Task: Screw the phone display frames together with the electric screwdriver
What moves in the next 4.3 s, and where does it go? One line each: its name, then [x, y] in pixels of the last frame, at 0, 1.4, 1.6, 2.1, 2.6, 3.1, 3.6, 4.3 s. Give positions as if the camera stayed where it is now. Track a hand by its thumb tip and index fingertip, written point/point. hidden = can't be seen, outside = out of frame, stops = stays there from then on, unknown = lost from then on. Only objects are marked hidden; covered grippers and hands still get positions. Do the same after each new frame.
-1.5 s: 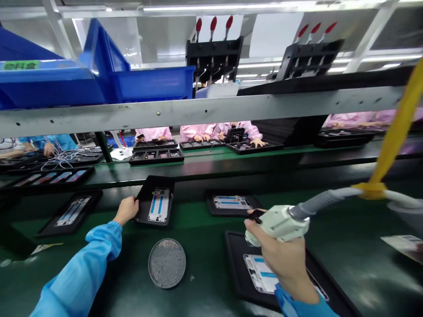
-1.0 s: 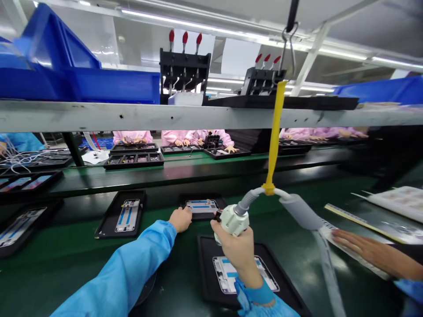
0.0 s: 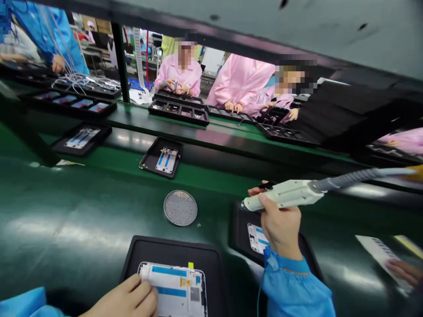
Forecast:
white electric screwdriver: [284, 195] [220, 186] [220, 186] [225, 187] [207, 227] [202, 228] [196, 232] [195, 233]
phone display frame with blue strips: [173, 289] [184, 277] stops
left hand: [161, 308]/[160, 302] [173, 282]/[179, 269] [173, 285]/[179, 270] [175, 290]/[176, 264] [174, 294]/[176, 263] [175, 294]/[177, 267] stops
right hand: [257, 193]/[259, 190] [203, 189]/[205, 181] [203, 189]/[205, 181] [208, 190]/[210, 180] [192, 234]/[190, 215] [188, 235]/[186, 216] [184, 239]/[182, 220] [181, 236]/[181, 222]

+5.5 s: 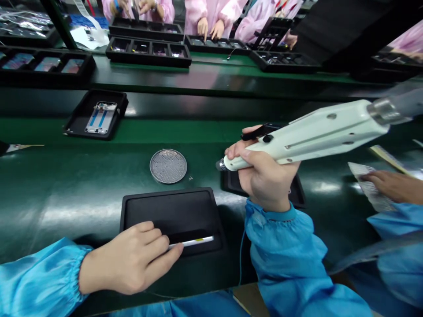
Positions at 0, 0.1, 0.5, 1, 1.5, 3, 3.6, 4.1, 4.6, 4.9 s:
white electric screwdriver: [301, 139] [301, 139] [299, 139] [297, 139] [295, 138] [250, 144] [254, 141] [257, 141] stops
phone display frame with blue strips: [182, 244] [181, 244] [182, 244] [180, 245] [181, 244] [178, 236] [180, 242] stops
left hand: [165, 256]/[182, 245] [165, 256]/[181, 245] [166, 259]/[188, 246] [164, 256]/[189, 245] [166, 252]/[196, 240] [162, 248]/[177, 239] [163, 253]/[186, 243] [164, 254]/[188, 245] [166, 253]/[192, 244] [167, 252]/[193, 242]
right hand: [242, 150]/[253, 135] [242, 151]/[254, 136] [240, 152]/[246, 134] [238, 152]/[246, 134] [236, 151]/[245, 135] [220, 150]/[225, 151] [222, 149]/[225, 151] [222, 148]/[228, 149] stops

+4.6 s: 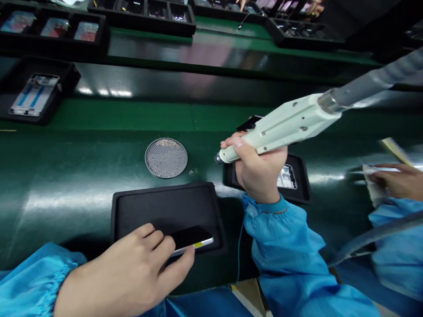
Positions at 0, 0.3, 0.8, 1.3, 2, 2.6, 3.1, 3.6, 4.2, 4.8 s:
left hand: [162, 259]/[191, 248] [163, 257]/[192, 246] [162, 255]/[192, 243] [159, 255]/[198, 240] [159, 254]/[197, 238] [160, 259]/[196, 243] [164, 263]/[188, 246] [165, 265]/[187, 248] [167, 269]/[181, 255] [150, 253]/[173, 240]
right hand: [232, 139]/[237, 141] [232, 139]/[238, 139] [232, 139]/[238, 140] [232, 139]/[236, 142] [232, 139]/[236, 141] [232, 139]/[237, 141] [232, 140]/[237, 139] [232, 139]/[238, 138] [231, 139]/[234, 143] [233, 142]/[249, 133]

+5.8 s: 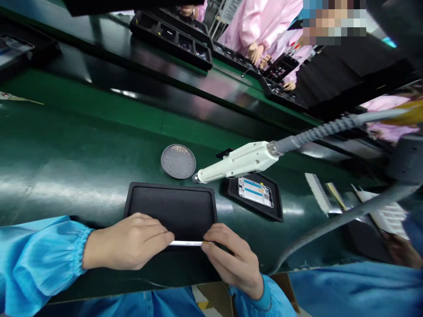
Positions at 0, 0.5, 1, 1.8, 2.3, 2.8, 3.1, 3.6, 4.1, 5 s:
white electric screwdriver: [238, 163] [238, 163] [238, 163] [244, 162] [256, 157] [258, 161] [262, 160] [286, 165] [288, 165] outside
black tray: [171, 217] [171, 217] [171, 217] [171, 217] [171, 217] [171, 217] [170, 220] [168, 221] [161, 96] [141, 96]
phone display frame with blue strips: [182, 243] [182, 242] [182, 243] [171, 220] [169, 216] [169, 216] [169, 213] [165, 213] [161, 97] [144, 96]
black tray: [254, 193] [254, 193] [254, 193] [254, 193] [254, 193] [254, 193] [254, 193] [254, 193] [254, 193] [222, 236]
phone display frame with blue strips: [255, 192] [255, 192] [255, 192] [255, 192] [255, 192] [255, 192] [255, 192] [255, 192] [255, 192] [228, 235]
left hand: [164, 239]/[174, 238] [163, 240]/[174, 239] [164, 239]/[175, 238] [167, 205]/[163, 208] [160, 195]/[159, 203] [165, 196]/[164, 196] [164, 195]/[165, 195] [158, 188]/[159, 190] [152, 91]/[148, 81] [197, 244]/[201, 239]
right hand: [208, 245]/[203, 248] [207, 244]/[201, 248] [206, 246]/[196, 247] [220, 182]/[248, 162] [234, 159]/[242, 156] [235, 162]/[244, 159] [237, 162]/[248, 158] [260, 164]/[275, 161] [265, 163]/[274, 161] [415, 181]/outside

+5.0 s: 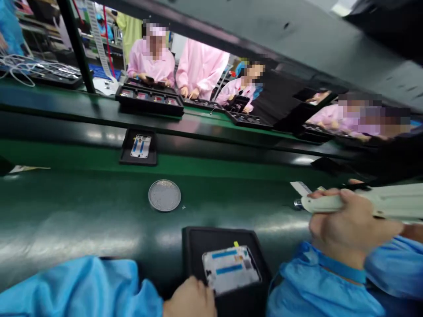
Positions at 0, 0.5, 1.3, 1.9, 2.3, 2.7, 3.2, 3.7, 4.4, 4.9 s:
white electric screwdriver: [370, 203] [211, 171] [181, 170] [195, 201] [184, 224] [181, 225] [179, 226] [262, 188] [281, 190] [273, 188]
black tray: [226, 271] [202, 271] [158, 270] stops
phone display frame with blue strips: [231, 269] [208, 269] [170, 270] [170, 270] [170, 270] [170, 270] [170, 270] [171, 271] [172, 282] [172, 287]
right hand: [333, 184]/[352, 190] [186, 173]/[189, 166] [164, 174]/[164, 169] [181, 200]/[178, 189] [168, 228]/[165, 214] [165, 228]/[162, 216] [162, 231]/[161, 223] [242, 182]/[242, 170] [237, 183]/[243, 178] [230, 181]/[237, 178]

